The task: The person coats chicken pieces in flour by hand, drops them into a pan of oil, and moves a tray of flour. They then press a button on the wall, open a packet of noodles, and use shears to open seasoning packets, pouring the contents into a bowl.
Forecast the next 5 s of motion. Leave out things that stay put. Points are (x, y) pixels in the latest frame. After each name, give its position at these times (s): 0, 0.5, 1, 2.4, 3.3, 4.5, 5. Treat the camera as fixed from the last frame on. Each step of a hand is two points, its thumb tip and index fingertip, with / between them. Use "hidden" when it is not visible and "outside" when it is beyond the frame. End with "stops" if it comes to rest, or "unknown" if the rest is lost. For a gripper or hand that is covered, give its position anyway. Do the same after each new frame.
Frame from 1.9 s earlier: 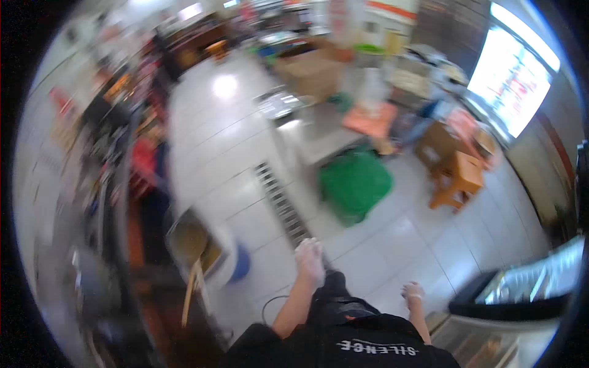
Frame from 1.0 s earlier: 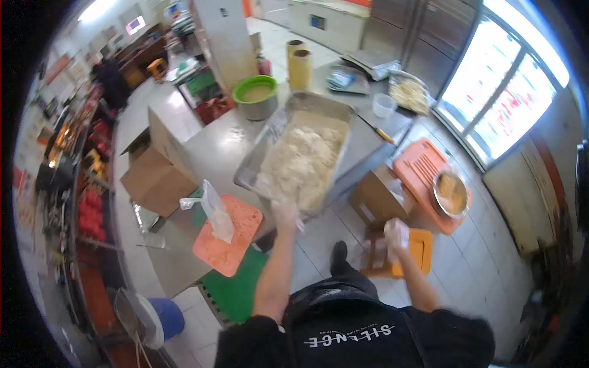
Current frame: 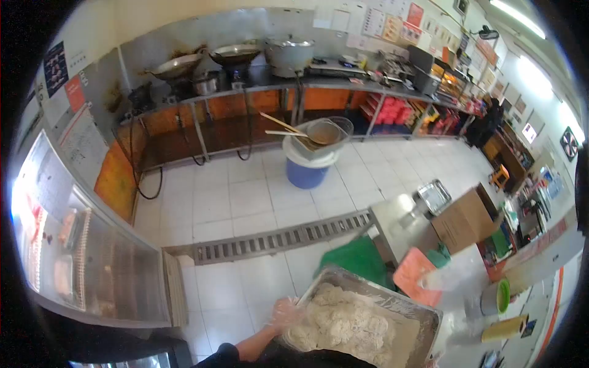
steel tray of flour: (362, 327) (288, 209) (269, 125) (277, 90) (273, 79) (273, 84) (273, 84)
left hand: (305, 308)/(301, 311) (226, 205)/(220, 213) (220, 122)/(219, 125) (262, 61)/(260, 61) (254, 84)/(253, 88) (266, 92)/(268, 98) (270, 83)/(276, 90)
right hand: (429, 333)/(435, 328) (369, 227)/(375, 225) (310, 138)/(316, 142) (285, 103)/(283, 106) (282, 80)/(285, 80) (276, 79)/(276, 85) (275, 88)/(277, 89)

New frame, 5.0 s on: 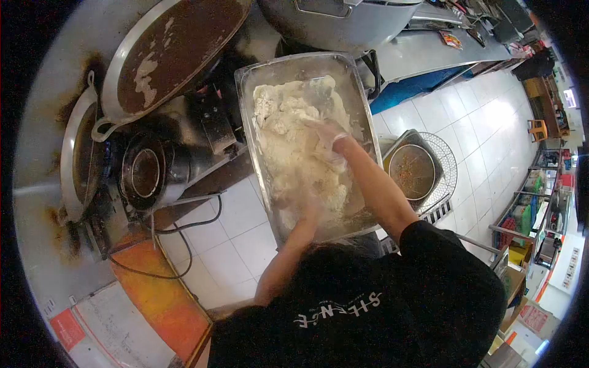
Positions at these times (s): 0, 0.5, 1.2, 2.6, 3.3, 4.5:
flour-coated chicken: hidden hidden (342, 181) (175, 40) (192, 71) hidden
left hand: (311, 174)/(323, 168) (302, 187)/(317, 183) (305, 193)/(288, 176) (324, 225)/(320, 217) (325, 221)/(321, 213) (288, 164)/(301, 155)
right hand: (308, 131)/(310, 118) (328, 183)/(333, 176) (338, 179)/(332, 168) (157, 45)/(156, 40) (332, 156)/(340, 139) (327, 155)/(319, 143)

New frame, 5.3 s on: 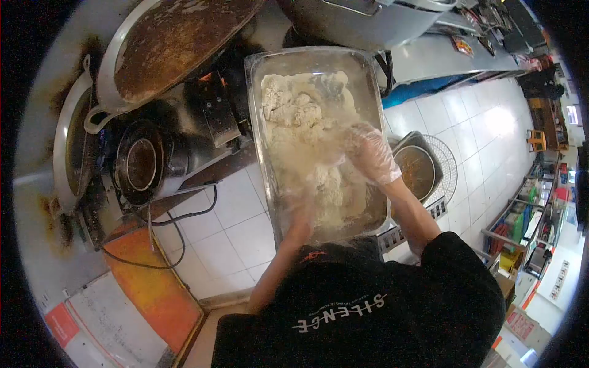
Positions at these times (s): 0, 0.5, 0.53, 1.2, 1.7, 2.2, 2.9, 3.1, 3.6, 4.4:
flour-coated chicken: (339, 145) (185, 25) (169, 27) (144, 81) hidden hidden hidden hidden hidden hidden
flour-coated chicken: hidden hidden hidden hidden (322, 133) (335, 148) (340, 154) (334, 141) (204, 3) hidden
left hand: (315, 190)/(303, 192) (307, 185)/(297, 183) (305, 185)/(295, 182) (311, 196)/(311, 195) (321, 204)/(311, 198) (324, 209)/(320, 206) (300, 177)/(296, 169) (292, 157)/(293, 149) (303, 182)/(296, 173) (308, 206)/(295, 199)
right hand: (350, 147)/(344, 135) (178, 23)/(186, 5) (166, 29)/(172, 14) (294, 69)/(292, 64) (333, 135)/(334, 131) (351, 166)/(343, 148) (351, 172)/(344, 159) (338, 142)/(328, 129) outside (336, 154)/(338, 137)

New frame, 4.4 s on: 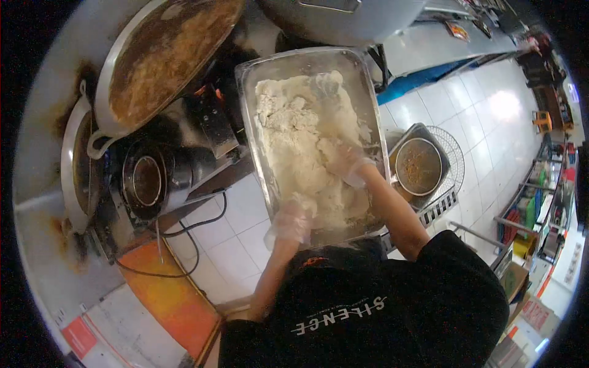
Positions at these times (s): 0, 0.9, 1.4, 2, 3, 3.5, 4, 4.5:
flour-coated chicken: (329, 150) (312, 178) (314, 175) (300, 86) hidden hidden hidden hidden
flour-coated chicken: hidden hidden hidden hidden (300, 111) (313, 139) (313, 171) (345, 140)
left hand: (310, 210)/(297, 203) (314, 185)/(293, 173) (305, 191)/(281, 178) (320, 178)/(307, 175) (314, 205)/(301, 192) (304, 184)/(290, 182) (304, 184)/(281, 166) (301, 189)/(288, 184)
right hand: (336, 154)/(336, 137) (322, 175)/(320, 153) (327, 180)/(316, 167) (309, 81)/(302, 66) (296, 106)/(300, 96) (318, 141)/(321, 126) (319, 188)/(304, 169) (347, 142)/(348, 129)

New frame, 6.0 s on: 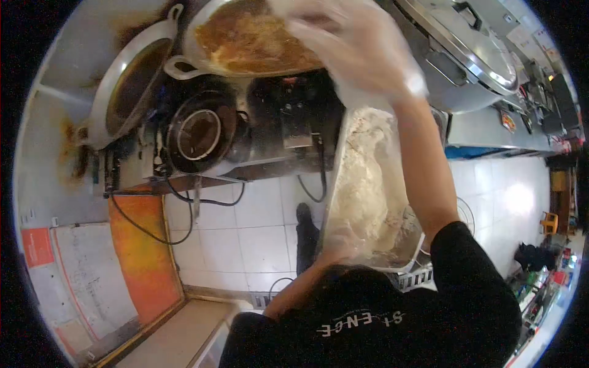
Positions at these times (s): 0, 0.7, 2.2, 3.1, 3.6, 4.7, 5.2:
flour-coated chicken: hidden (367, 134) (421, 190) (424, 186) (419, 178) (415, 104) outside
left hand: (363, 238)/(353, 229) (362, 247)/(355, 236) (354, 219)/(348, 211) (360, 217)/(348, 208) (359, 217)/(350, 210) (378, 225)/(368, 213) (367, 219)/(364, 218)
right hand: (306, 29)/(294, 15) (371, 151)/(374, 140) (423, 193)/(422, 181) (433, 181)/(434, 173) (422, 174)/(421, 163) (430, 104)/(427, 87) outside

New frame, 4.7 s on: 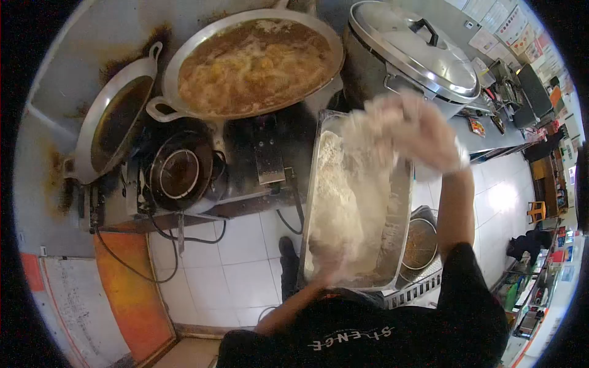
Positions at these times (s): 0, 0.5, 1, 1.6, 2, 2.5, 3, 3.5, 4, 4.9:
flour-coated chicken: (370, 131) (290, 31) hidden hidden hidden hidden hidden hidden hidden hidden
flour-coated chicken: hidden hidden hidden (334, 156) (374, 179) (370, 181) (366, 180) (385, 184) (395, 181) (221, 91)
left hand: (355, 248)/(346, 237) (345, 244)/(343, 243) (343, 227)/(340, 224) (345, 195)/(345, 197) (349, 208)/(331, 201) (352, 210)/(346, 205) (346, 205)/(350, 206) (353, 199)/(341, 196) (349, 182)/(343, 178) (351, 193)/(350, 185)
right hand: (383, 129)/(381, 113) (283, 19)/(283, 14) (357, 43)/(354, 32) (332, 159)/(332, 150) (371, 182)/(374, 169) (382, 198)/(381, 186) (370, 208)/(370, 195) (393, 179)/(395, 172) (410, 175)/(410, 170) (219, 72)/(212, 65)

